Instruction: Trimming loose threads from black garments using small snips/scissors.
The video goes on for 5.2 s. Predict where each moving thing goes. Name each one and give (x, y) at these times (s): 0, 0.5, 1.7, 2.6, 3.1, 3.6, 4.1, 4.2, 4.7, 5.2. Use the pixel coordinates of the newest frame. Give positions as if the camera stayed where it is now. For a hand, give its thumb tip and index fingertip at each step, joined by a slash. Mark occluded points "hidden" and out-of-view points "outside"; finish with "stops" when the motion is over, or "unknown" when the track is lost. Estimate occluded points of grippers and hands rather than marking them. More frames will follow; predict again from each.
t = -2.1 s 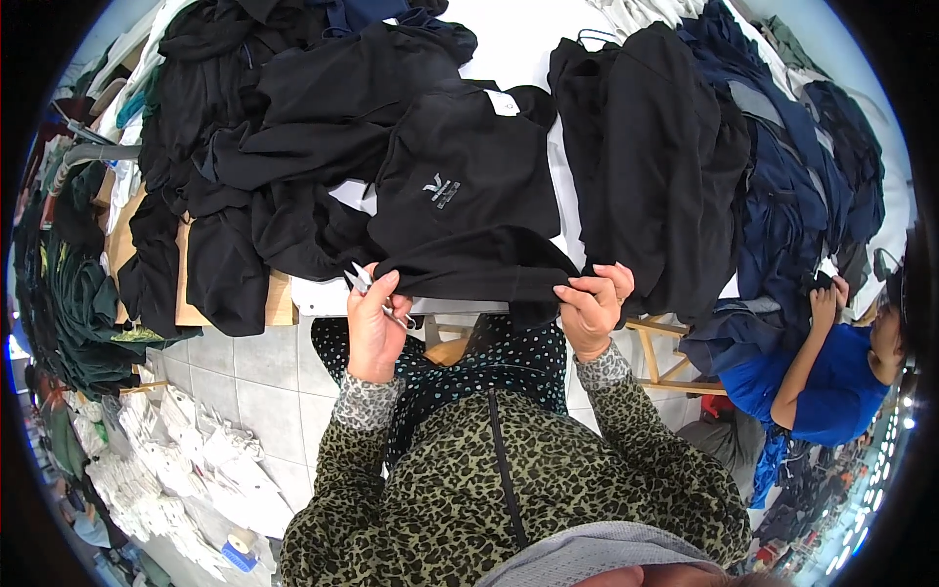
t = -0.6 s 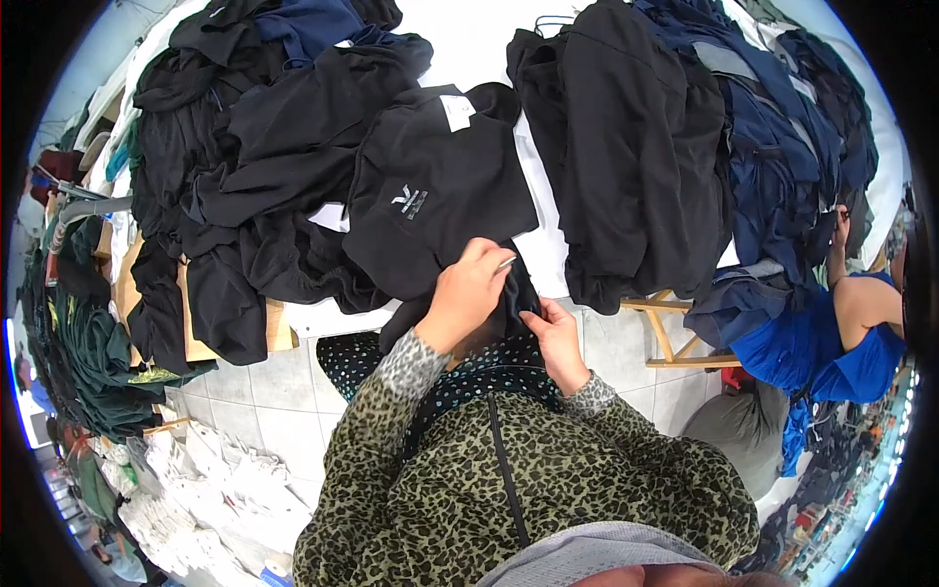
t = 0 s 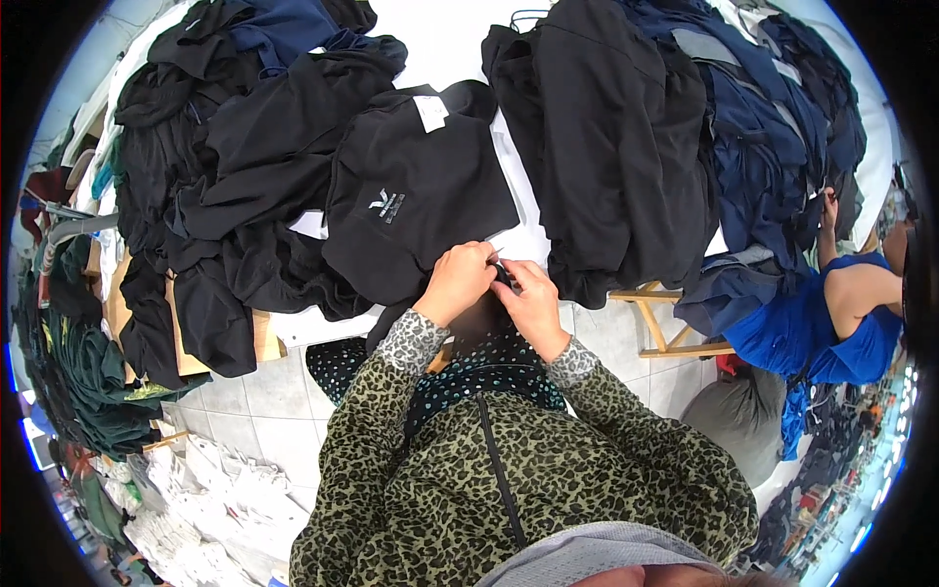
red-handled thread snips: (493, 260) hidden (480, 248) (457, 232) (517, 252) hidden hidden hidden (516, 269) hidden
left hand: (489, 266)/(489, 259) (494, 264)/(491, 258) (504, 256)/(503, 260) (477, 235)/(479, 240) (532, 264)/(528, 267) (496, 279)/(489, 266) (498, 281)/(491, 269) (501, 283)/(491, 263) (510, 290)/(508, 269) (497, 282)/(486, 265)
right hand: (496, 284)/(506, 258) (528, 261)/(527, 260) (501, 278)/(514, 240) (504, 288)/(521, 242) (513, 271)/(507, 266) (531, 265)/(526, 261) (539, 260)/(536, 258) (541, 260)/(537, 258) (537, 264)/(534, 258) (518, 283)/(518, 270)

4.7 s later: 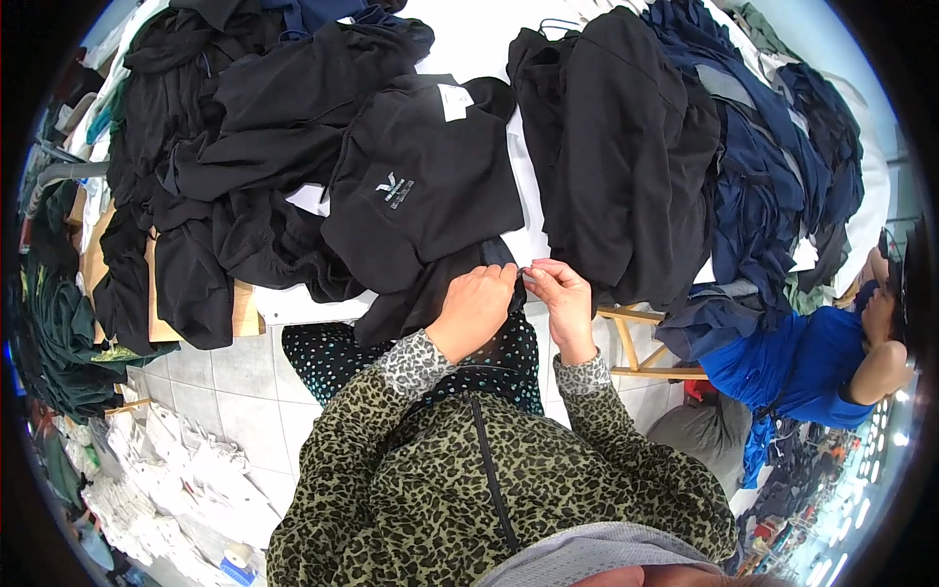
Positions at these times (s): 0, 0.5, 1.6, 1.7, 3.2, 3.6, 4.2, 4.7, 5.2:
black garment with white tag: (427, 204) (426, 204) (428, 204) (428, 204) (429, 204) (430, 206) (391, 210) (385, 211) (363, 210)
red-handled thread snips: (516, 271) hidden (509, 275) (510, 275) (503, 274) (437, 263) (225, 275) (483, 309) (283, 335)
left hand: (507, 291)/(508, 271) (494, 281)/(485, 263) (500, 289)/(503, 263) (500, 288)/(505, 263) (503, 289)/(494, 264) (452, 279)/(437, 244) (237, 246)/(239, 240) (488, 320)/(484, 281) (333, 321)/(330, 297)
right hand: (537, 269)/(534, 263) (514, 286)/(514, 273) (541, 268)/(536, 271) (541, 269)/(536, 272) (515, 275)/(535, 247) (500, 310)/(515, 282) (570, 252)/(559, 240) (532, 271)/(516, 266) (446, 173)/(447, 152)

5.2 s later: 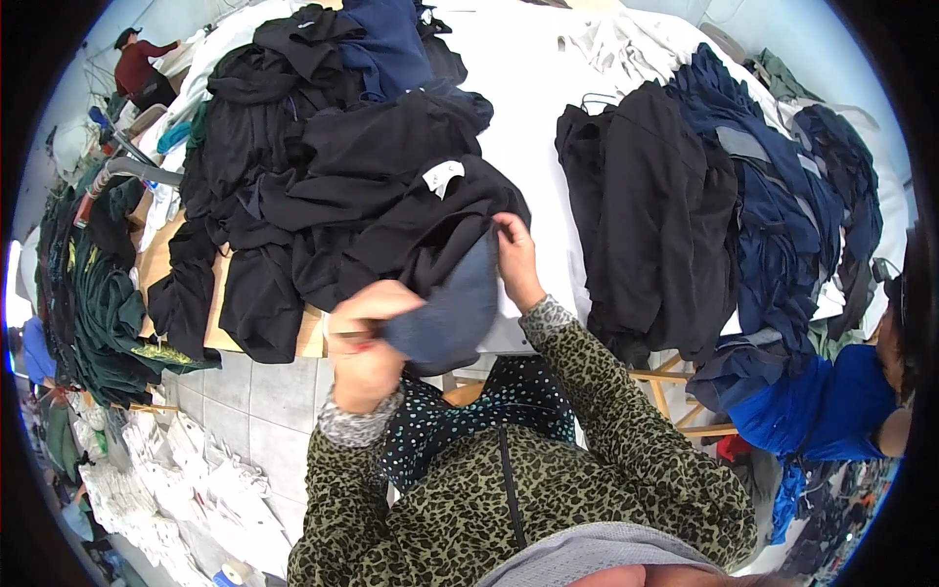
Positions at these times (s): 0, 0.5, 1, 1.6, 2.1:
black garment with white tag: (425, 257) (443, 287) (439, 296) (446, 297) (448, 311)
red-handled thread snips: (361, 335) (317, 308) (309, 314) (309, 320) (294, 334)
left hand: (402, 330)/(404, 309) (335, 292)/(332, 301) (327, 302)/(323, 301) (318, 302)/(319, 312) (312, 318)/(308, 319)
right hand: (493, 234)/(494, 216) (529, 190)/(528, 172) (523, 269)/(527, 262) (531, 247)/(522, 250) (512, 324)/(496, 303)

